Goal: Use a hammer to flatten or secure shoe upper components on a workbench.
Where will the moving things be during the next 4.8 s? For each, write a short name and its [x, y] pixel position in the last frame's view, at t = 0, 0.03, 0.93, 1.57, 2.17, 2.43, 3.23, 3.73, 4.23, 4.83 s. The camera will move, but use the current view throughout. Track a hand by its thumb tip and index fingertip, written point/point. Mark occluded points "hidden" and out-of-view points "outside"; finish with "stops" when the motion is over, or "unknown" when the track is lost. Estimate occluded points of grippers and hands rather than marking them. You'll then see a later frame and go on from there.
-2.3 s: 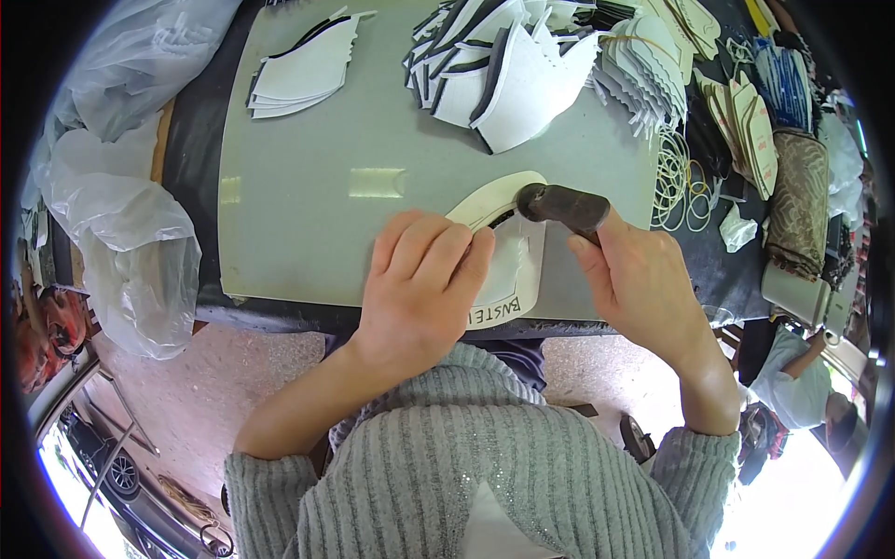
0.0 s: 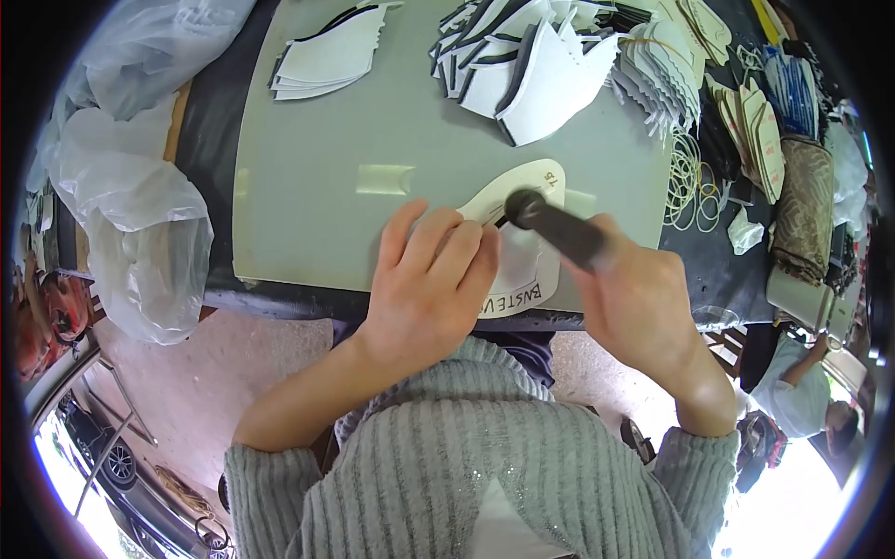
hammer with wooden handle: [562, 231] [550, 228] [536, 238] [526, 251] [516, 271] [509, 277] [497, 255] [618, 206] [558, 269] [557, 272]
cream pattern template with lettering: [515, 243] [515, 243] [515, 243] [515, 243] [515, 243] [515, 243] [515, 243] [468, 260] [485, 259] [449, 260]
white shoe panel with black edge: [512, 256] [511, 257] [495, 261] [492, 266] [486, 278] [479, 282] [477, 275] [462, 266] [484, 265] [491, 266]
left hand: [475, 264]/[485, 236] [473, 265]/[484, 236] [453, 266]/[465, 247] [445, 280]/[451, 260] [450, 282]/[450, 264] [447, 286]/[449, 267] [451, 272]/[425, 262] [402, 260]/[422, 241] [469, 233]/[467, 233] [479, 231]/[464, 230]
right hand: [556, 260]/[591, 257] [556, 261]/[590, 257] [548, 268]/[581, 260] [542, 270]/[579, 256] [535, 283]/[570, 261] [529, 283]/[564, 266] [511, 277]/[550, 263] [612, 240]/[618, 230] [569, 292]/[596, 280] [567, 294]/[593, 283]

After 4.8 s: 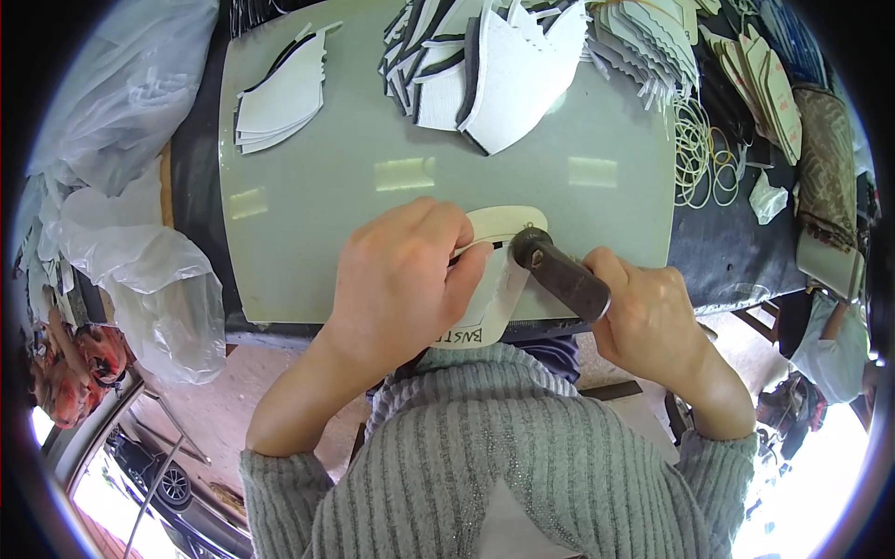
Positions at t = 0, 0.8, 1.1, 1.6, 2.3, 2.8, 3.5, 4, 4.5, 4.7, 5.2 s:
hammer with wooden handle: [564, 275] [515, 242] [521, 229] [425, 261] [515, 224] [545, 153] [564, 173] [639, 138] [651, 127] [556, 190] [547, 109]
cream pattern template with lettering: [487, 277] [487, 277] [487, 277] [487, 277] [487, 277] [487, 277] [487, 277] [487, 277] [487, 277] [487, 277] [452, 253]
white shoe panel with black edge: [487, 284] [456, 285] [454, 287] [435, 295] [464, 278] [478, 251] [366, 165] [275, 103] stops
white shoe panel with black edge: [520, 78] [520, 78] [520, 78] [520, 78] [520, 78] [520, 78] [520, 78] [521, 51] [503, 156] [399, 217] [451, 242]
left hand: [472, 246]/[454, 249] [424, 299]/[423, 280] [418, 294]/[419, 276] [442, 302]/[351, 259] [482, 298]/[441, 278] [482, 270]/[450, 257] [329, 72]/[312, 73] [489, 83]/[493, 35] [490, 150]/[477, 105] [402, 200]/[403, 169] [447, 255]/[429, 198]
right hand: [577, 298]/[603, 284] [542, 276]/[580, 263] [530, 273]/[572, 260] [463, 293]/[502, 267] [546, 258]/[581, 248] [553, 179]/[525, 204] [582, 185]/[545, 209] [650, 160]/[602, 170] [544, 203]/[572, 173] [522, 236]/[528, 226] [519, 170]/[524, 170]

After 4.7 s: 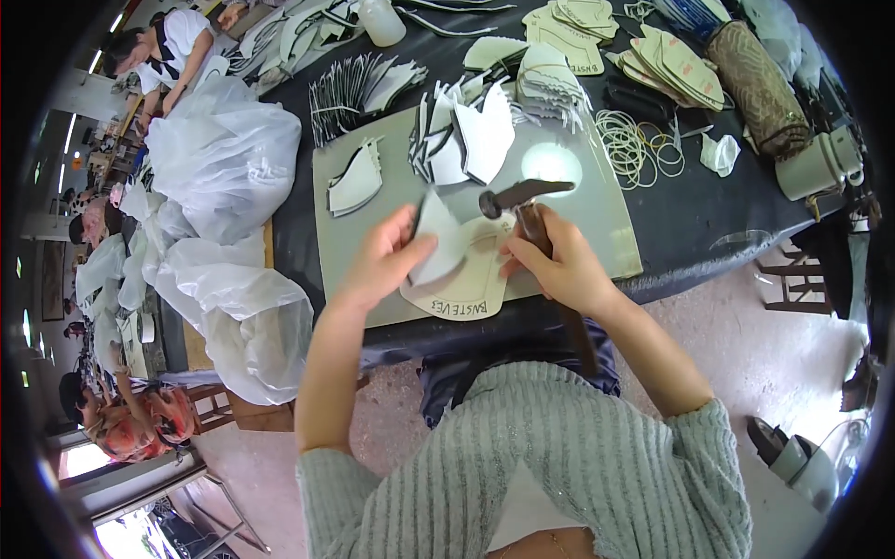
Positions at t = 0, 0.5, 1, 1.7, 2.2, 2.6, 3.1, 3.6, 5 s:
hammer with wooden handle: [523, 200] [508, 158] [506, 161] [488, 207] [482, 212] [486, 208] [486, 206] [484, 209] [515, 215]
white shoe panel with black edge: [438, 245] [474, 256] [470, 263] [477, 269] [461, 266] [467, 267] [469, 271] [480, 269] [477, 269]
left hand: [437, 231]/[436, 215] [471, 263]/[455, 231] [471, 273]/[457, 235] [473, 280]/[452, 243] [445, 273]/[429, 251] [445, 273]/[425, 244] [447, 276]/[433, 251] [485, 317]/[475, 265] [465, 269]/[455, 241]
right hand: [510, 233]/[516, 229] [503, 200]/[510, 202] [502, 205]/[509, 205] [493, 235]/[498, 239] [492, 246]/[498, 244] [494, 245]/[501, 246] [493, 245]/[501, 243] [491, 245]/[499, 243] [525, 236]/[548, 228]

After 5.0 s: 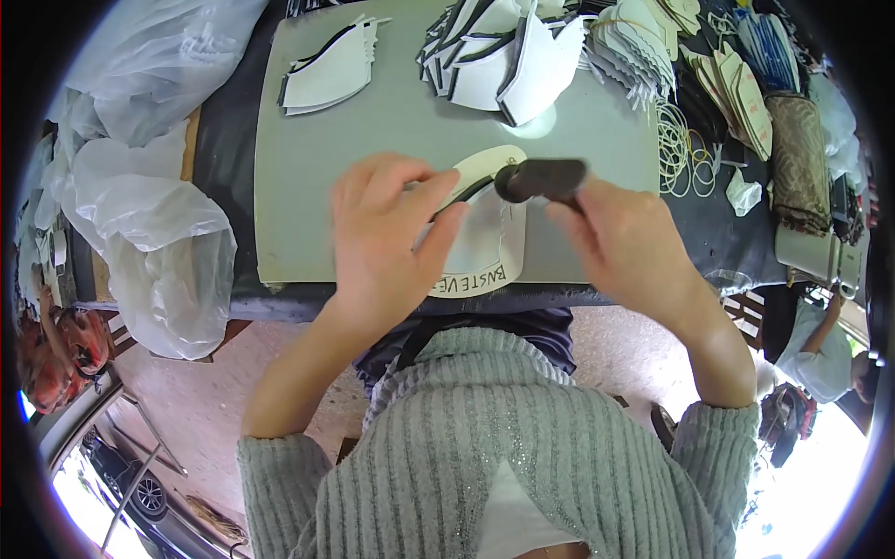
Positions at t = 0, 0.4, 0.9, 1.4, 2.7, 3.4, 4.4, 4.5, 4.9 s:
hammer with wooden handle: [547, 179] [539, 199] [550, 184] [535, 198] [560, 198] [521, 206] [518, 220] [522, 218] [513, 224]
white shoe panel with black edge: [475, 232] [488, 232] [497, 234] [490, 235] [493, 231] [487, 242] [472, 249] stops
left hand: [457, 225]/[456, 187] [472, 212]/[478, 187] [475, 225]/[481, 198] [470, 228]/[475, 202] [467, 240]/[466, 216] [458, 246]/[459, 218] [437, 249]/[443, 226] [435, 248]/[441, 227] [437, 255]/[443, 237]
right hand: [554, 211]/[581, 209] [549, 221]/[579, 214] [562, 208]/[583, 190] [548, 216]/[580, 201] [542, 222]/[576, 209] [535, 229]/[562, 212] [529, 244]/[557, 224] [530, 242]/[558, 223] [519, 241]/[548, 225]

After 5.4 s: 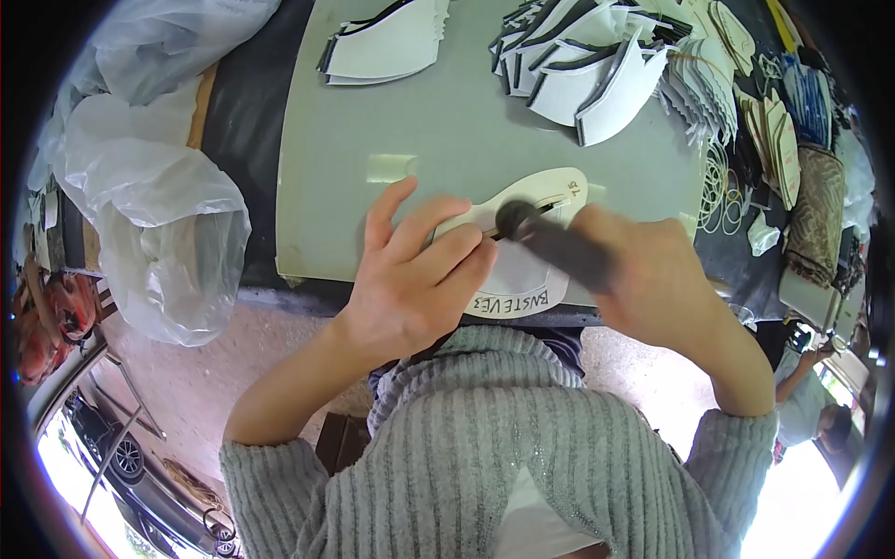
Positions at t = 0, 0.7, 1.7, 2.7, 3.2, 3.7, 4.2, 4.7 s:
hammer with wooden handle: [559, 247] [534, 250] [517, 278] [658, 205] [613, 212] [560, 210] [560, 181] [591, 158]
white shoe panel with black edge: [515, 266] [502, 273] [492, 283] [505, 265] [507, 255] [498, 255] [509, 259] [517, 223]
left hand: [462, 265]/[483, 250] [457, 272]/[462, 261] [462, 270]/[455, 257] [452, 284]/[468, 254] [448, 273]/[468, 245] [457, 288]/[463, 264] [486, 281]/[462, 263] [528, 242]/[482, 228]
right hand: [562, 263]/[594, 243] [549, 260]/[587, 242] [532, 290]/[567, 277] [647, 231]/[643, 212] [610, 242]/[639, 224] [572, 248]/[596, 234] [565, 218]/[576, 206] [587, 177]/[561, 199]

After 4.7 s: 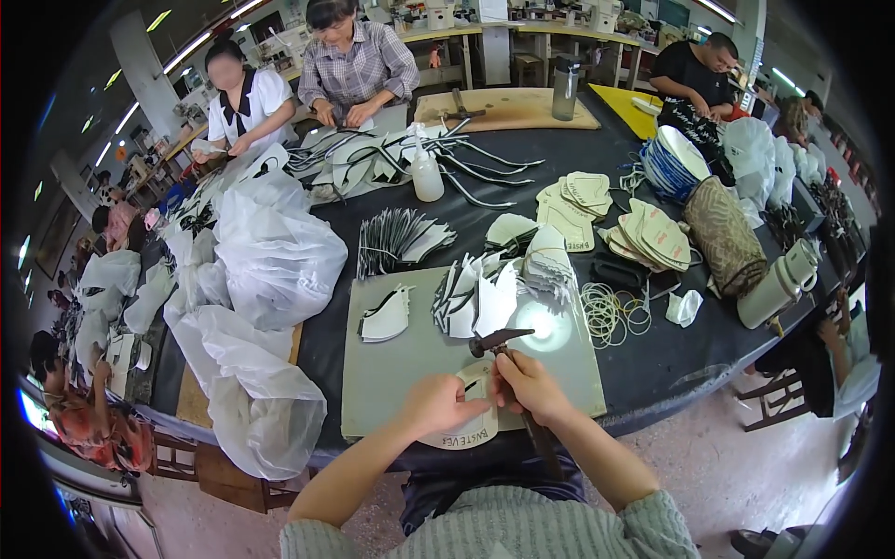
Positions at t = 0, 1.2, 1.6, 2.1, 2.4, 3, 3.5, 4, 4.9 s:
hammer with wooden handle: [498, 345] [506, 341] [543, 322] [549, 321] [545, 328] [554, 338] [515, 326] [515, 340] hidden
white shoe panel with black edge: [473, 397] [471, 382] [491, 377] [470, 382] [379, 310] [384, 315] stops
white shoe panel with black edge: [495, 299] [495, 299] [495, 299] [495, 299] [495, 299] [499, 302] [444, 384] [459, 383] [467, 379]
left hand: [484, 407]/[457, 407] [443, 375]/[439, 372] [454, 368]/[448, 343] [442, 378]/[445, 383] [361, 316]/[363, 319] [495, 305]/[487, 290] [439, 372]/[440, 365] [458, 381]/[458, 342] [470, 374]/[468, 339]
right hand: [498, 356]/[493, 375] [492, 363]/[487, 370] [516, 368]/[520, 359] [513, 371]/[520, 349] [520, 367]/[527, 356] [531, 362]/[533, 357] [504, 347]/[501, 351] [509, 361]/[507, 367] unknown

